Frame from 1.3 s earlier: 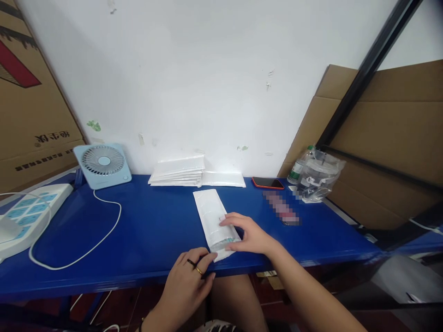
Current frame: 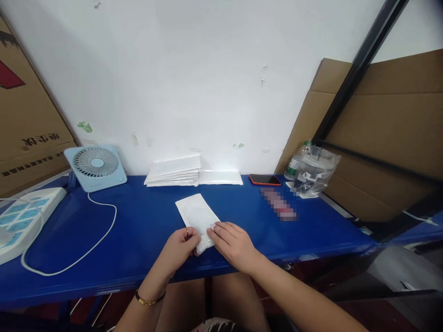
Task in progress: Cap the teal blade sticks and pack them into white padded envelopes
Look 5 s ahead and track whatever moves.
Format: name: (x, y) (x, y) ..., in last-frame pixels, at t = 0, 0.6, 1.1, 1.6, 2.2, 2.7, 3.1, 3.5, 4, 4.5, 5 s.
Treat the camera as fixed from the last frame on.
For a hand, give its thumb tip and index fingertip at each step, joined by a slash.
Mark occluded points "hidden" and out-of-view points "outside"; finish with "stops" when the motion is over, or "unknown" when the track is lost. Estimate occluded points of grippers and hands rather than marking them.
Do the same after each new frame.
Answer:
white padded envelope: (199, 219) (237, 170) (219, 174) (222, 173) stops
white padded envelope: (174, 163) (174, 163) (174, 163) (176, 162) (197, 191) (193, 185) (187, 186) (175, 180) (178, 161) (130, 114) (161, 191)
bunch of teal blade sticks: hidden hidden hidden hidden hidden (225, 203) (221, 203) (217, 202) (207, 208) (197, 211) (197, 210)
left hand: (203, 236)/(198, 246) (181, 225)/(182, 223) (182, 230)/(183, 226) (180, 208)/(184, 204) (186, 178)/(184, 176) (180, 170)/(178, 169) (175, 172)/(177, 171) (160, 161)/(165, 163) (181, 148)/(177, 141) (152, 119)/(150, 105) (184, 201)/(181, 186)
right hand: (216, 242)/(206, 233) (255, 173)/(256, 170) (233, 171)/(234, 169) (194, 155)/(196, 156) (219, 198)/(223, 189) (219, 218)/(214, 191) (209, 211)/(209, 191) (212, 208)/(216, 203) (208, 217)/(207, 199) stops

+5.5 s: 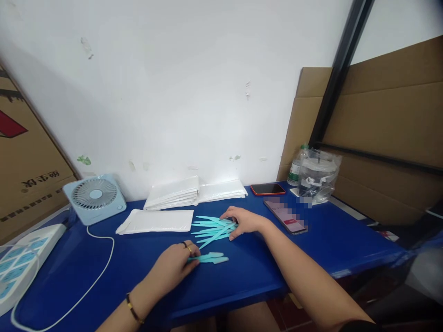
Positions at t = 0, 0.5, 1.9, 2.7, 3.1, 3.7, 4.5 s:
bunch of teal blade sticks: (215, 230) (226, 225) (213, 234) stops
left hand: (196, 259)/(198, 260) (231, 232)/(221, 211) (204, 212)/(205, 213) (205, 215)/(204, 216) (212, 222)/(207, 225) (211, 224)/(207, 224) (207, 225)/(204, 227)
right hand: (232, 241)/(220, 219) (233, 205)/(229, 202) (229, 209)/(230, 208) (231, 207)/(232, 207) (234, 223)/(236, 221) (231, 223)/(233, 220) (225, 222)/(227, 220)

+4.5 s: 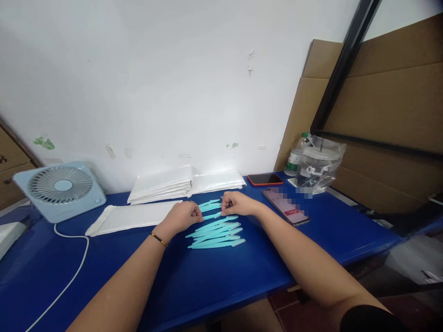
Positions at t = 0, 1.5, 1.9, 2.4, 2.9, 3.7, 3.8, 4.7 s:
left hand: (201, 219)/(199, 221) (208, 223)/(204, 226) (210, 218)/(203, 217) (209, 222)/(206, 225) (211, 230)/(208, 230) (208, 229)/(204, 231) (205, 223)/(202, 226) (214, 233)/(209, 233)
right hand: (222, 215)/(224, 213) (226, 220)/(226, 216) (229, 207)/(230, 204) (228, 219)/(229, 216) (232, 220)/(233, 217) (236, 229)/(235, 223) (233, 223)/(233, 218) (233, 236)/(232, 229)

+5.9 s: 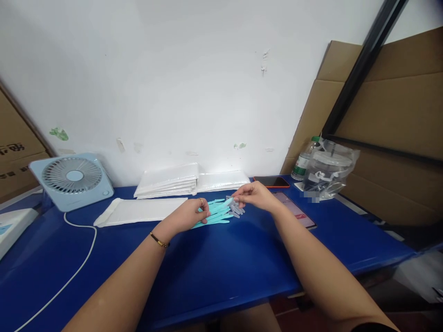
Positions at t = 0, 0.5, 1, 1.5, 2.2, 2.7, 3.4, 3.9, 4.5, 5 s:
bunch of teal blade sticks: (217, 213) (217, 213) (217, 213) (217, 213) (223, 220) (216, 228) stops
teal blade stick: (217, 201) (218, 205) (211, 194) (216, 201) (213, 195) (211, 198) stops
clear plastic blade cap: hidden hidden hidden hidden hidden (232, 199) (235, 198) (233, 204) (223, 204) (222, 204)
left hand: (211, 213)/(208, 216) (209, 212)/(207, 214) (204, 196)/(203, 202) (209, 201)/(210, 207) (219, 230)/(220, 214) (216, 215)/(215, 216) (203, 209)/(206, 211) (201, 211)/(204, 212) (206, 207)/(210, 207) (212, 218)/(210, 221)
right hand: (236, 200)/(233, 198) (236, 201)/(232, 197) (233, 190)/(232, 191) (227, 199)/(224, 199) (227, 196)/(226, 194) (235, 198)/(233, 198) (238, 201)/(238, 200) (237, 207)/(236, 206) (226, 202)/(224, 203) (244, 208)/(243, 208)

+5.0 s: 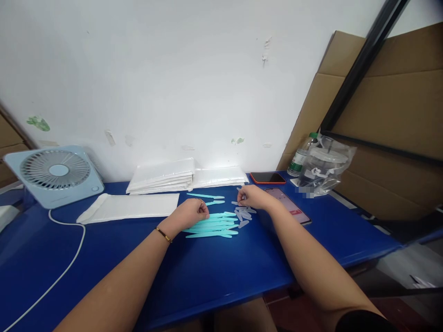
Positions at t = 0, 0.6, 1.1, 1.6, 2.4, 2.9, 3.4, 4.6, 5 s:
teal blade stick: (217, 215) (213, 208) (213, 207) (211, 204) (212, 204) (212, 204) hidden hidden hidden
clear plastic blade cap: (235, 203) (231, 205) (230, 204) (225, 202) (222, 203) hidden hidden hidden hidden
clear plastic blade cap: hidden hidden hidden hidden hidden hidden hidden (229, 188) (223, 195)
left hand: (208, 215)/(206, 218) (204, 209)/(203, 210) (202, 208)/(203, 211) (205, 206)/(205, 206) (208, 214)/(203, 216) (206, 210)/(202, 211) (203, 206)/(201, 207) stops
right hand: (241, 205)/(240, 205) (233, 207)/(233, 205) (233, 208)/(234, 204) (229, 202)/(229, 200) (237, 205)/(235, 206) (235, 206)/(231, 207) (228, 201)/(225, 201) (232, 184)/(235, 188) (224, 193)/(224, 196)

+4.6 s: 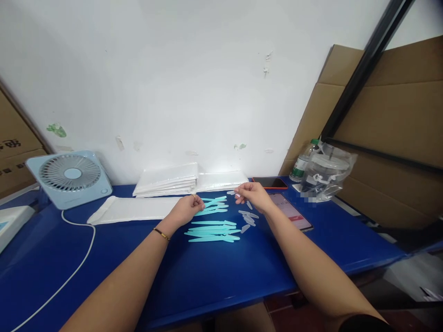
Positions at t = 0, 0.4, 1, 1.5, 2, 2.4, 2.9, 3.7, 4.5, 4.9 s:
teal blade stick: hidden hidden hidden hidden (220, 225) (217, 220) (213, 221) (213, 221) (220, 217) (220, 216)
clear plastic blade cap: hidden hidden hidden hidden (250, 205) (242, 210) (235, 204) (229, 206) hidden hidden
left hand: (205, 206)/(202, 209) (208, 206)/(205, 209) (204, 216)/(202, 218) (207, 215)/(206, 216) (212, 227)/(210, 225) (209, 220)/(206, 221) (207, 211)/(204, 217) (210, 207)/(208, 213) (211, 219)/(212, 220) (214, 217)/(214, 216)
right hand: (235, 189)/(237, 193) (227, 197)/(227, 200) (238, 212)/(238, 212) (230, 213)/(226, 211) (260, 217)/(253, 211) (248, 212)/(245, 211) (239, 207)/(236, 207) (231, 208)/(230, 204) (235, 215)/(232, 215) (234, 215)/(231, 213)

